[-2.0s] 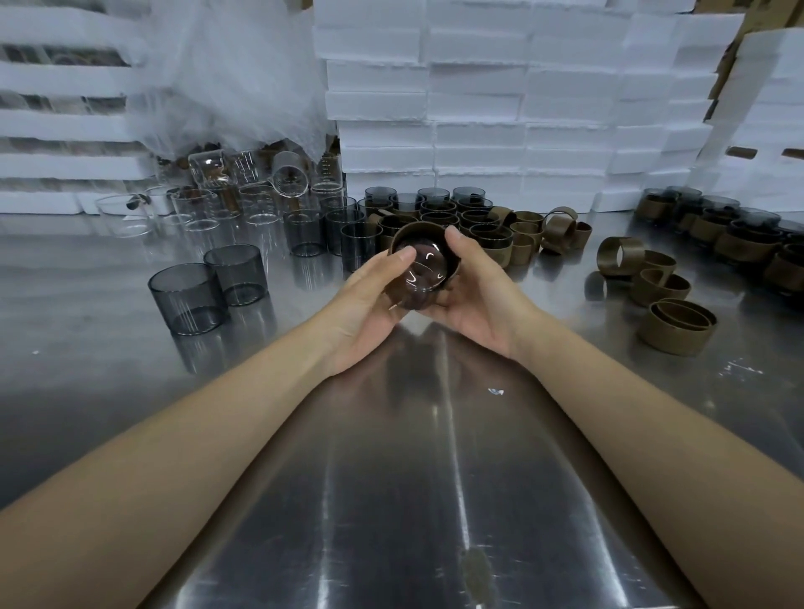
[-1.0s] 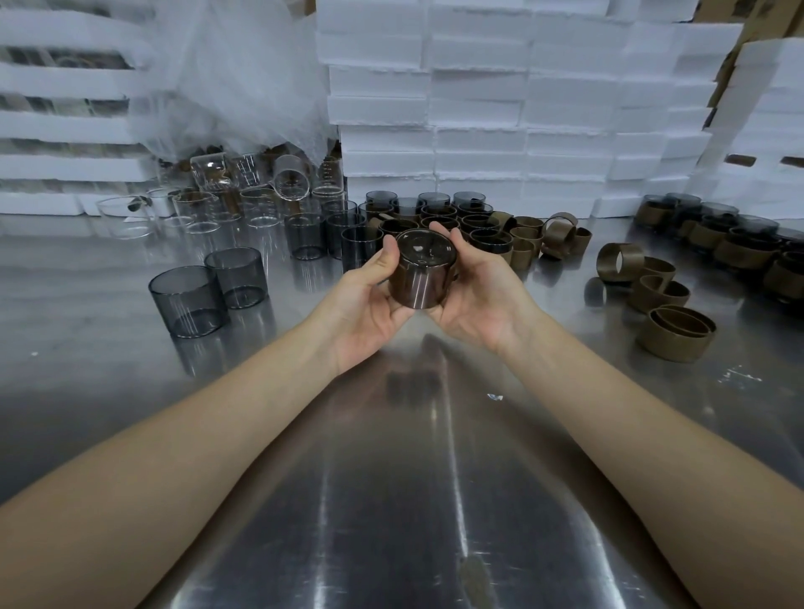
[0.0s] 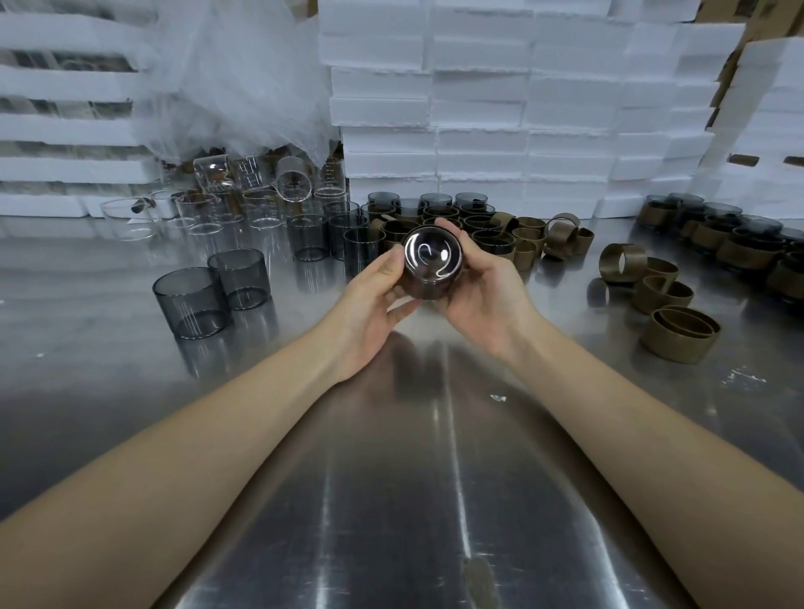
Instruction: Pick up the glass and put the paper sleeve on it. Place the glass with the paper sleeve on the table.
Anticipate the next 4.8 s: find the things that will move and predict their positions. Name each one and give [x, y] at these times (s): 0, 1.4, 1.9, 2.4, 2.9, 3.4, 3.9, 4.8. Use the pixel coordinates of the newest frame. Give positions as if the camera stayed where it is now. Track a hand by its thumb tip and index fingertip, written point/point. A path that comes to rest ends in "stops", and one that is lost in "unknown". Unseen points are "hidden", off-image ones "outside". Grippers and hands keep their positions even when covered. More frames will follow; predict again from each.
smoky ribbed glass: [430, 262] [455, 280] [449, 281] [471, 255] [469, 244] stops
brown paper sleeve: [428, 271] [453, 284] [441, 282] [470, 259] stops
smoky ribbed glass: [240, 279] [240, 279] [254, 281] [402, 290] [426, 286] [433, 272] [429, 285] [405, 291]
left hand: [407, 247]/[431, 248] [382, 309]/[391, 263] [331, 295]/[320, 256] [407, 310]/[416, 262] [415, 301]/[408, 275] [410, 278]/[422, 241] [404, 266]/[414, 278] [429, 288]/[417, 278]
right hand: [450, 238]/[431, 222] [433, 272]/[462, 255] [452, 271]/[435, 261] [461, 291]/[463, 269] [413, 320]/[424, 278] [415, 306]/[426, 238] [419, 322]/[413, 254] [408, 317]/[400, 252]

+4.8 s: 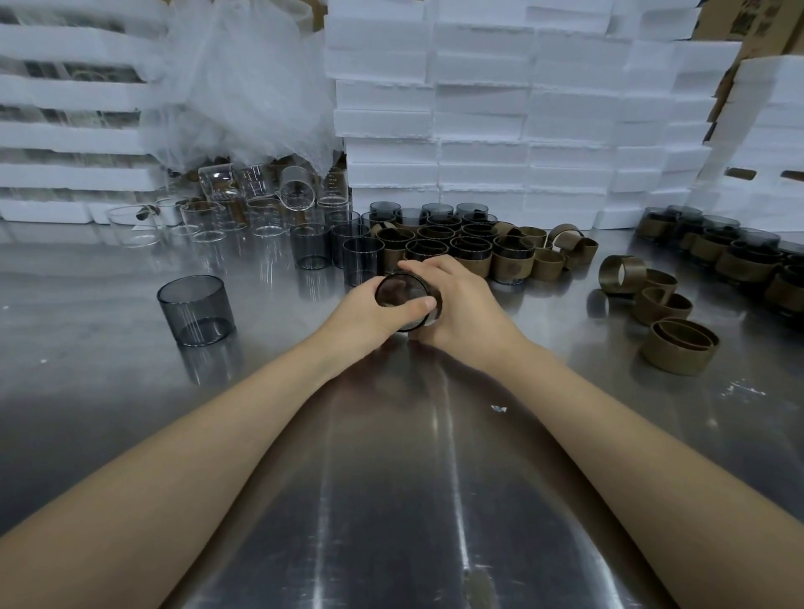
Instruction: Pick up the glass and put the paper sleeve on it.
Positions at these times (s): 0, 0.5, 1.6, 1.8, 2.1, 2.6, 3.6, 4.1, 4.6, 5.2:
smoky ribbed glass: [407, 301] [428, 290] [408, 285] [407, 288] [406, 291] [398, 292] [431, 279] [424, 303] [418, 284] [414, 292]
left hand: [431, 298]/[419, 287] [429, 306]/[432, 275] [426, 289]/[420, 249] [410, 268]/[421, 255] [408, 264]/[418, 260] [410, 262]/[415, 267] [400, 290]/[433, 244] [430, 286]/[404, 230] [429, 263]/[445, 279] [428, 285]/[434, 283]
right hand: [410, 326]/[402, 261] [411, 335]/[412, 276] [421, 262]/[381, 294] [419, 262]/[391, 307] [420, 266]/[393, 309] [414, 266]/[389, 310] [410, 312]/[434, 286] [404, 333]/[422, 303] [434, 335]/[403, 275] [405, 331]/[417, 252]

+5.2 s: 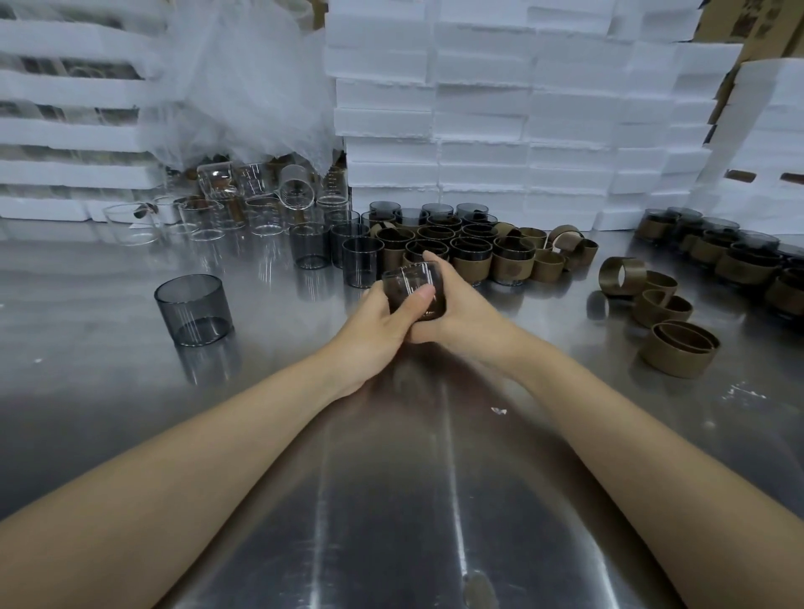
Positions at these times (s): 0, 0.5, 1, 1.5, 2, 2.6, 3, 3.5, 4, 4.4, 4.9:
smoky ribbed glass: [415, 293] [403, 284] [417, 276] [418, 281] [420, 284] [431, 301] [420, 301] [412, 305] [414, 296] [413, 306] [414, 305]
brown paper sleeve: [548, 265] [548, 265] [548, 265] [548, 265] [549, 265] [576, 224] [450, 236] [426, 278] [416, 277] stops
left hand: [428, 286]/[434, 284] [428, 263]/[438, 280] [387, 258]/[435, 291] [427, 288]/[423, 293] [446, 300]/[402, 272] [431, 333]/[428, 268] [435, 335]/[417, 277] [420, 330]/[418, 261] [409, 324]/[420, 258] [399, 306]/[400, 278] [428, 297]/[425, 272]
right hand: [404, 332]/[417, 253] [388, 324]/[437, 229] [389, 318]/[396, 275] [413, 308]/[414, 310] [546, 288]/[566, 257] [572, 248]/[583, 244] [454, 265]/[453, 262] [408, 294]/[429, 237] [401, 283]/[435, 231] [423, 267]/[442, 227] [441, 269]/[415, 260]

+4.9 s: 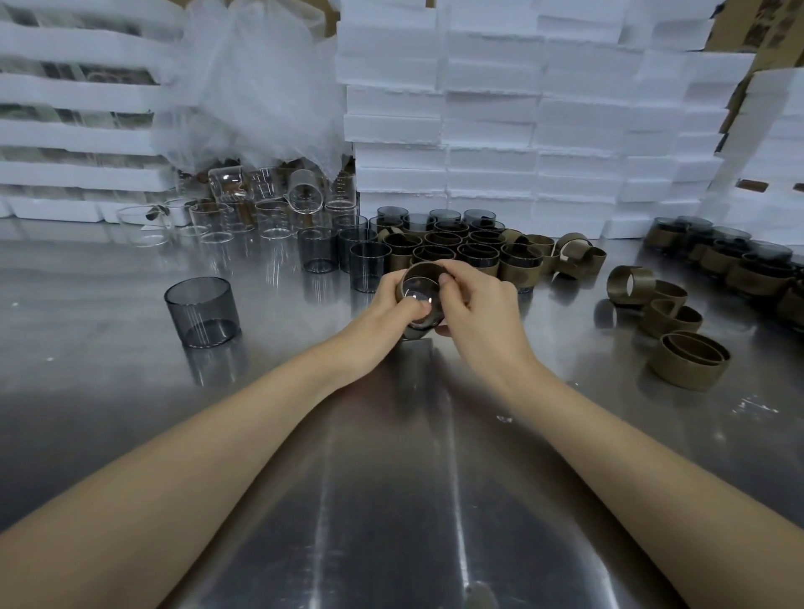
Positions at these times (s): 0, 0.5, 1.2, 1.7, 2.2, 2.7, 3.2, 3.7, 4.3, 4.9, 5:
smoky ribbed glass: [421, 311] [423, 314] [434, 299] [437, 292] [438, 289] [434, 288] [428, 296] [432, 299] [440, 297] [429, 288] [435, 295]
brown paper sleeve: [425, 284] [428, 289] [437, 265] [437, 288] [437, 292] [434, 292] [428, 301] [432, 306] [440, 292] [429, 291] [431, 297]
left hand: [435, 304]/[432, 278] [432, 316]/[423, 283] [416, 264]/[444, 272] [417, 260]/[438, 269] [415, 262]/[443, 268] [410, 266]/[437, 276] [406, 275]/[424, 283] [410, 282]/[424, 288] [447, 338]/[440, 267] [443, 327]/[424, 267] [433, 332]/[433, 272]
right hand: [448, 276]/[422, 266] [456, 281]/[427, 272] [456, 257]/[423, 268] [458, 250]/[422, 263] [463, 252]/[439, 240] [459, 260]/[431, 244] [452, 277]/[424, 279] [457, 279]/[420, 271] [459, 260]/[434, 252] [453, 256]/[431, 247] [432, 285]/[424, 261]

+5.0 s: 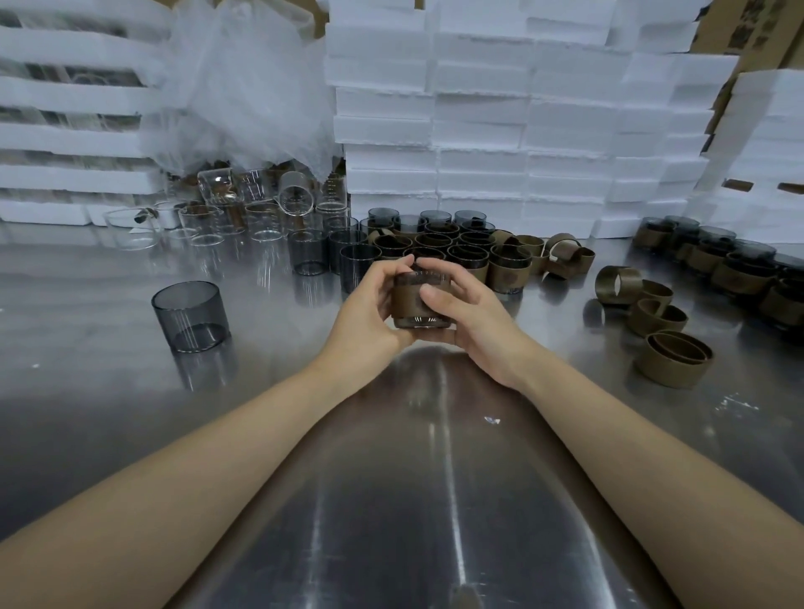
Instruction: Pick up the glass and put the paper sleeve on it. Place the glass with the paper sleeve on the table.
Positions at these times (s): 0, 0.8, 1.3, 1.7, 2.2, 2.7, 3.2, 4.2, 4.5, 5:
smoky ribbed glass: [422, 299] [456, 288] [455, 282] [452, 283] [460, 265] stops
brown paper sleeve: [420, 300] [449, 292] [447, 289] [442, 289] [462, 274] stops
smoky ribbed glass: [191, 316] [191, 316] [265, 291] [282, 279] [423, 310] [421, 308] [405, 324] [429, 305] [419, 309] [416, 307]
left hand: [422, 335]/[421, 275] [295, 307]/[270, 282] [338, 311]/[340, 297] [297, 281]/[274, 251] [417, 298]/[417, 280] [398, 295]/[421, 281] [419, 293]/[420, 286] [414, 315]/[432, 288] [403, 279]/[418, 294] [448, 330]/[434, 265]
right hand: [421, 288]/[413, 263] [451, 300]/[439, 292] [453, 308]/[443, 296] [452, 315]/[438, 294] [420, 346]/[412, 289] [410, 344]/[408, 279] [409, 351]/[395, 285] [416, 347]/[409, 293] [412, 352]/[404, 290] [430, 271]/[388, 317]

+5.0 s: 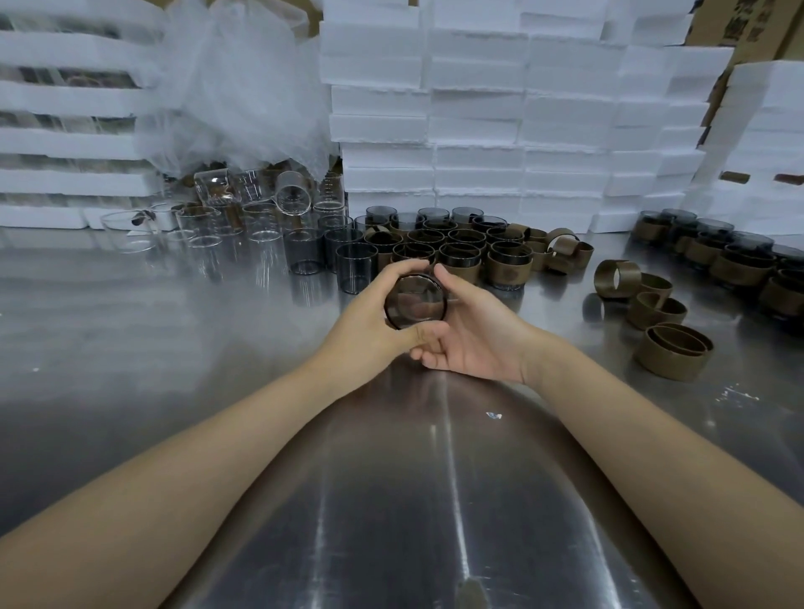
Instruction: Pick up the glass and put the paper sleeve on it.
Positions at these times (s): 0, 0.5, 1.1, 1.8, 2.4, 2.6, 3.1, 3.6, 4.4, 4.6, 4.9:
smoky ribbed glass: [416, 301] [417, 301] [408, 308] [440, 280] [423, 279] [413, 284] [414, 291] [412, 298] [413, 286] [429, 281] [430, 292]
left hand: [448, 326]/[433, 261] [407, 265]/[428, 263] [438, 302]/[422, 277] [361, 267]/[384, 248] [446, 299]/[415, 232] [425, 286]/[384, 229] [419, 292]/[395, 244] [410, 276]/[428, 292] [385, 267]/[414, 277] [412, 273]/[412, 243] [439, 303]/[419, 237]
right hand: [429, 267]/[387, 314] [426, 272]/[410, 320] [425, 269]/[387, 324] [444, 264]/[421, 303] [429, 267]/[393, 305] [427, 267]/[415, 311] [412, 283]/[424, 303] [428, 271]/[422, 276] [391, 327]/[413, 252] [397, 311]/[429, 277] [416, 308]/[423, 287]

